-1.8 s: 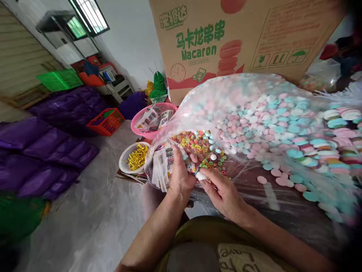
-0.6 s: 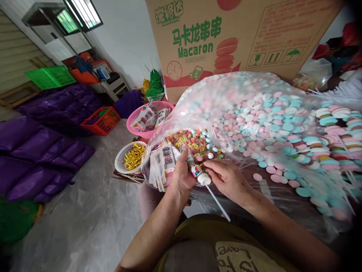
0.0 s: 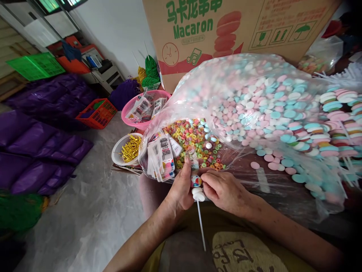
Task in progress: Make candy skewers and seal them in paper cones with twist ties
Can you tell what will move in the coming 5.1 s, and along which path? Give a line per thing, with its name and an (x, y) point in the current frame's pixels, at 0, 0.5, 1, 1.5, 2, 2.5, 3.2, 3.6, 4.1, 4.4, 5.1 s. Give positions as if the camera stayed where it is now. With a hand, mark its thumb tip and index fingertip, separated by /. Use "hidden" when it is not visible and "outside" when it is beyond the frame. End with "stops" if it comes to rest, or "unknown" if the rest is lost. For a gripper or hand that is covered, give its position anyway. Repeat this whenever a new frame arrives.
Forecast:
candy skewer in clear printed wrapper: (196, 179) (187, 176) (199, 161) (200, 162) (202, 162) (199, 167) (199, 161) (204, 159) (199, 158) (200, 157) (198, 155)
left hand: (188, 156)/(203, 161) (200, 192)/(196, 182) (203, 176)/(200, 164) (206, 178)/(199, 170) (203, 180)/(199, 170) (197, 176)/(201, 173) (205, 176)/(206, 168) (211, 175)/(208, 167) (203, 175)/(200, 175) (199, 171)/(201, 173) (198, 170)/(201, 170)
right hand: (209, 180)/(207, 191) (213, 196)/(213, 207) (207, 169)/(205, 172) (208, 171)/(204, 174) (209, 176)/(206, 182) (211, 180)/(210, 183) (210, 175)/(207, 178) (217, 174)/(215, 180) (210, 190)/(210, 198) (221, 165)/(220, 168) (206, 170)/(207, 169)

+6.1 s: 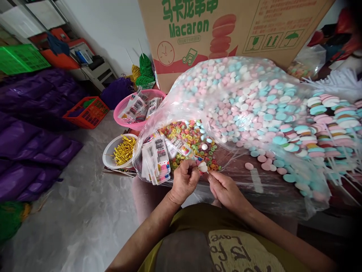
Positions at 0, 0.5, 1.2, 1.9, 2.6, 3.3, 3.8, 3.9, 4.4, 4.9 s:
candy skewer in clear printed wrapper: (188, 153) (186, 161) (186, 153) (203, 177) (201, 180) (204, 187) (190, 186) (190, 187) (198, 190) (207, 200)
left hand: (197, 170)/(195, 168) (168, 139)/(181, 141) (176, 146)/(197, 153) (213, 192)/(212, 188) (192, 157)/(220, 185) (202, 165)/(202, 169) (191, 159)/(201, 166) (192, 161)/(200, 163) (198, 169)/(197, 170) (198, 183)/(202, 178)
right hand: (207, 175)/(214, 189) (204, 178)/(200, 188) (201, 167)/(198, 178) (226, 171)/(226, 178) (211, 173)/(207, 175) (208, 175)/(204, 180) (205, 169)/(202, 172) (204, 174)/(199, 177) (207, 177)/(204, 181) (218, 185)/(214, 188)

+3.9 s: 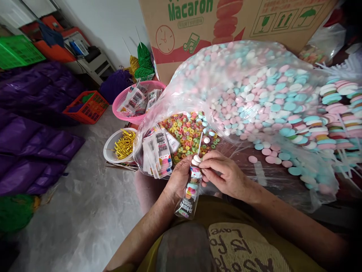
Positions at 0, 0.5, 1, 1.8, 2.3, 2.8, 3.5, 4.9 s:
candy skewer in clear printed wrapper: (193, 181) (201, 184) (211, 194) (208, 180) (209, 185) (203, 178) (191, 148) (190, 162)
left hand: (195, 155)/(202, 157) (201, 162)/(200, 164) (201, 178)/(205, 172) (196, 169)/(205, 164) (200, 175)/(209, 171) (202, 171)/(210, 173) (170, 137)/(181, 134) (181, 140)/(192, 149)
right hand: (207, 168)/(202, 171) (210, 171)/(207, 176) (222, 179)/(218, 183) (216, 165)/(212, 171) (219, 173)/(211, 177) (215, 170)/(209, 173) (205, 161)/(208, 173) (199, 168)/(196, 175)

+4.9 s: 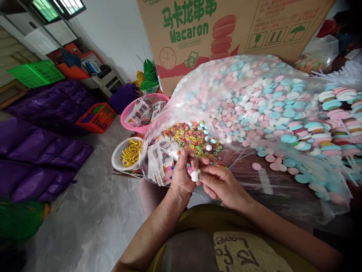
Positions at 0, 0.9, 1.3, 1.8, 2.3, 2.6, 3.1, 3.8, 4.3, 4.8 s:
candy skewer in clear printed wrapper: (191, 169) (192, 165) (195, 175) (197, 181) (213, 182) (211, 180) (213, 174) (209, 172) (209, 171) (211, 170)
left hand: (182, 149)/(192, 157) (176, 146)/(188, 151) (183, 148)/(199, 160) (189, 151)/(206, 171) (200, 177)/(205, 176) (210, 204)/(208, 186) (213, 186)/(204, 184) (204, 183)/(201, 179) (208, 181)/(204, 178) (208, 177)/(206, 175)
right hand: (199, 176)/(197, 182) (200, 174)/(195, 173) (207, 175)/(205, 178) (213, 185)/(210, 195) (224, 200)/(224, 210) (223, 194)/(225, 204) (222, 192)/(226, 204) (214, 184)/(218, 192) (216, 178)/(219, 183) (219, 176)/(218, 180)

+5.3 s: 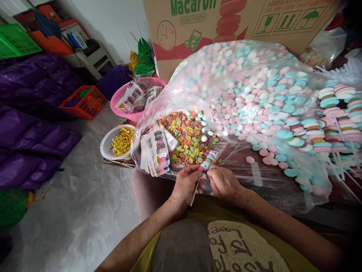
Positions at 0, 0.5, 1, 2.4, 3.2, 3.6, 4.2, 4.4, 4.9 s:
candy skewer in clear printed wrapper: (206, 164) (206, 161) (198, 155) (191, 156) (187, 153) (193, 152) (202, 169) (197, 169) (199, 168)
left hand: (205, 168)/(202, 168) (207, 167)/(200, 174) (204, 168)/(199, 172) (183, 143)/(196, 149) (195, 147)/(203, 162) (194, 163)/(181, 137) (209, 173)/(207, 175) (213, 182)/(214, 158) (189, 167)/(192, 168)
right hand: (210, 177)/(210, 183) (209, 174)/(210, 168) (215, 165)/(213, 174) (208, 174)/(195, 164) (202, 171)/(199, 175) (218, 165)/(220, 173) (219, 176)/(211, 175) (216, 173)/(214, 176) (230, 169)/(233, 176)

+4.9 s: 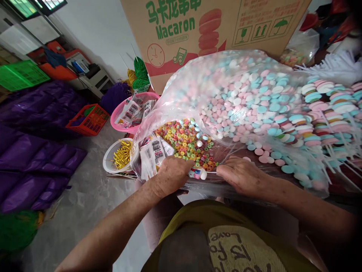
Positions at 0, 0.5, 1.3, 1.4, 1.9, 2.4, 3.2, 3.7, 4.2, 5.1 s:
candy skewer in clear printed wrapper: (195, 174) (195, 175) (194, 179) (194, 179) (195, 175) (201, 189) (216, 194) (221, 196) (205, 175) (189, 158)
left hand: (186, 174)/(190, 174) (195, 178)/(193, 174) (197, 194)/(200, 182) (201, 194)/(200, 187) (212, 180)/(205, 175) (194, 164)/(205, 161) (206, 184)/(213, 187) (212, 187)/(211, 172) (204, 183)/(212, 176) (170, 135)/(185, 148)
right hand: (225, 172)/(228, 179) (219, 173)/(221, 181) (223, 169)/(224, 174) (223, 169)/(223, 173) (214, 157)/(208, 160) (208, 174)/(209, 180) (211, 167)/(212, 172) (215, 174)/(211, 164) (222, 173)/(209, 172) (194, 165)/(198, 170)

